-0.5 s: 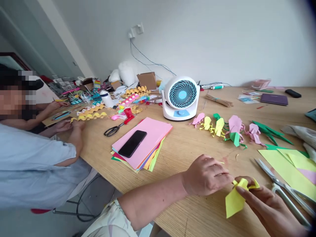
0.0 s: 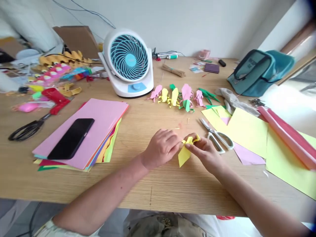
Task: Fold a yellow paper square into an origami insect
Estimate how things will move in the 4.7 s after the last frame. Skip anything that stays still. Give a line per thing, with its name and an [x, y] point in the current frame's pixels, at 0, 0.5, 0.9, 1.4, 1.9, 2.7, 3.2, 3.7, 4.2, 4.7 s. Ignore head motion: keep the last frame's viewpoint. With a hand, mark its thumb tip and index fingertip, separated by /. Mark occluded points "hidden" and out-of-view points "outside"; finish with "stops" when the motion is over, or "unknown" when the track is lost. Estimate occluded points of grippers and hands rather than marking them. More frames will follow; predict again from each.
right hand: [186, 144]/[187, 146] [186, 144]/[187, 143] [185, 143]/[188, 143] [185, 146]/[188, 145] [185, 146]/[189, 145] [183, 146]/[188, 146] [181, 146]/[189, 147] [179, 145]/[188, 146] [186, 144]/[189, 144] [181, 143]/[188, 146]

